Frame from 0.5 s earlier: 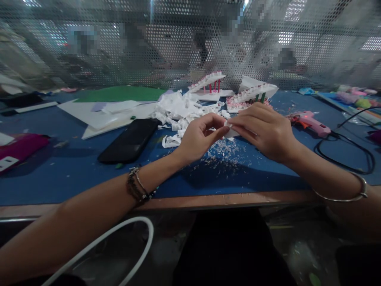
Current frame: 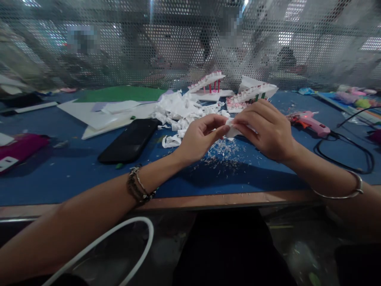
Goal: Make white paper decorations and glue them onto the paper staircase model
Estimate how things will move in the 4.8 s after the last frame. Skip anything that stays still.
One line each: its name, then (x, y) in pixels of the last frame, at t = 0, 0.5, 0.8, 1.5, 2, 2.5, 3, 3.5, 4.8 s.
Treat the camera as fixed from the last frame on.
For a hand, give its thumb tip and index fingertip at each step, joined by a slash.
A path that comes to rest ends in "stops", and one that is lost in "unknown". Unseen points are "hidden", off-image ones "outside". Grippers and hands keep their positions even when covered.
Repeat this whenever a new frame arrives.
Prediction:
left hand: (233, 128)/(229, 126) (232, 130)/(235, 129) (235, 136)/(237, 130) (225, 130)/(237, 130) (227, 128)/(232, 125) (231, 131)/(237, 125) (230, 128)/(228, 125) (232, 128)/(228, 126) (228, 130)/(234, 127)
right hand: (236, 127)/(232, 126) (233, 128)/(237, 126) (233, 127)/(237, 128) (234, 131)/(236, 134) (234, 130)/(236, 132) (232, 130)/(238, 128) (240, 127)/(229, 126) (238, 129)/(227, 126) (232, 129)/(237, 128)

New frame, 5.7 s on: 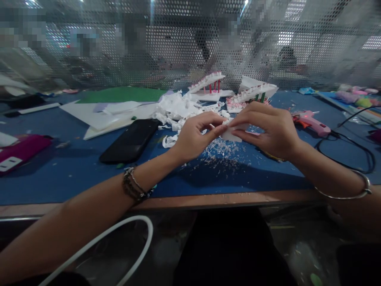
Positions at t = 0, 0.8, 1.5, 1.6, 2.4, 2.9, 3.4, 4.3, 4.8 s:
left hand: (228, 127)/(231, 126) (230, 133)/(232, 131) (226, 128)/(237, 123) (226, 126)/(233, 116) (233, 135)/(237, 129) (232, 135)/(235, 132) (231, 128)/(231, 129) (229, 130)/(231, 128) (228, 129)/(228, 128)
right hand: (236, 130)/(228, 128) (234, 131)/(235, 130) (232, 132)/(234, 130) (232, 131)/(234, 130) (231, 134)/(241, 135) (230, 136)/(240, 132) (236, 132)/(227, 130) (235, 126)/(230, 123) (231, 128)/(232, 133)

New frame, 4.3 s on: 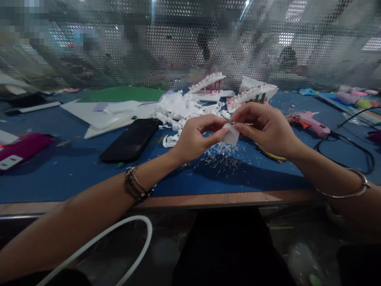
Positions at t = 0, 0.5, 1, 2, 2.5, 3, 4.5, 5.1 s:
pink hot glue gun: (310, 122) (310, 122) (310, 122) (310, 122) (310, 122) (310, 122) (310, 122) (314, 92)
left hand: (230, 130)/(231, 128) (228, 129)/(228, 129) (226, 128)/(227, 126) (230, 131)/(231, 130) (230, 135)/(240, 134) (230, 134)/(235, 127) (227, 139)/(227, 136) (227, 140)/(222, 139)
right hand: (235, 126)/(231, 123) (231, 128)/(232, 133) (230, 134)/(225, 129) (234, 130)/(233, 132) (231, 137)/(241, 135) (235, 128)/(234, 129) (233, 138)/(236, 136) unknown

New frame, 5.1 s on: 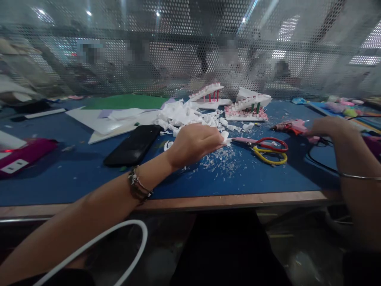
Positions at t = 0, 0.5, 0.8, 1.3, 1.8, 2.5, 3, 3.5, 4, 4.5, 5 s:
pink hot glue gun: (302, 104) (304, 94) (280, 95) (257, 109) (254, 112) (262, 106) (271, 111) (283, 118) (301, 129) stops
left hand: (224, 145)/(220, 144) (222, 139)/(214, 135) (222, 139)/(215, 135) (219, 141)/(218, 138) (219, 141)/(218, 138) (219, 140)/(217, 137) (223, 144)/(221, 141) (230, 148)/(223, 143) (231, 145)/(222, 141) (230, 146)/(226, 144) (231, 147)/(233, 136)

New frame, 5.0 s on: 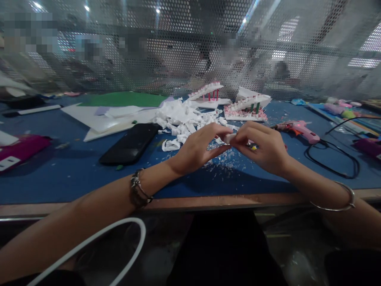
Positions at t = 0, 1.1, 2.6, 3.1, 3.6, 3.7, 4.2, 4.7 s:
left hand: (230, 147)/(232, 136) (228, 145)/(230, 136) (224, 147)/(226, 127) (223, 148)/(227, 127) (223, 147)/(228, 129) (223, 147)/(228, 129) (223, 148)/(229, 131) (223, 148)/(229, 132)
right hand: (235, 144)/(235, 145) (234, 142)/(234, 143) (236, 142)/(238, 141) (238, 133)/(245, 142) (241, 132)/(245, 134) (240, 134)/(244, 135) (238, 139)/(241, 139) (241, 135)/(243, 136)

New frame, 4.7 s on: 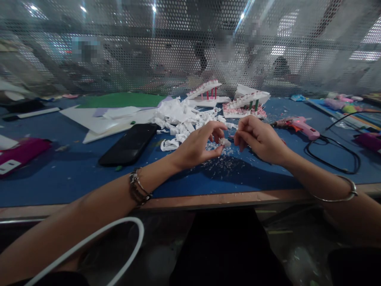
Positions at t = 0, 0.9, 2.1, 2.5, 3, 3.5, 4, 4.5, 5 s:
left hand: (221, 146)/(227, 130) (224, 147)/(227, 131) (230, 153)/(228, 131) (232, 152)/(228, 128) (232, 152)/(229, 130) (227, 150)/(229, 128) (225, 150)/(228, 128) (230, 149)/(231, 125) (228, 142)/(228, 124)
right hand: (239, 133)/(241, 134) (236, 137)/(242, 141) (229, 147)/(234, 141) (231, 140)/(230, 141) (227, 146)/(231, 145) (231, 138)/(233, 143) (236, 129)/(240, 141) (228, 144)/(229, 141) (230, 147)/(229, 140)

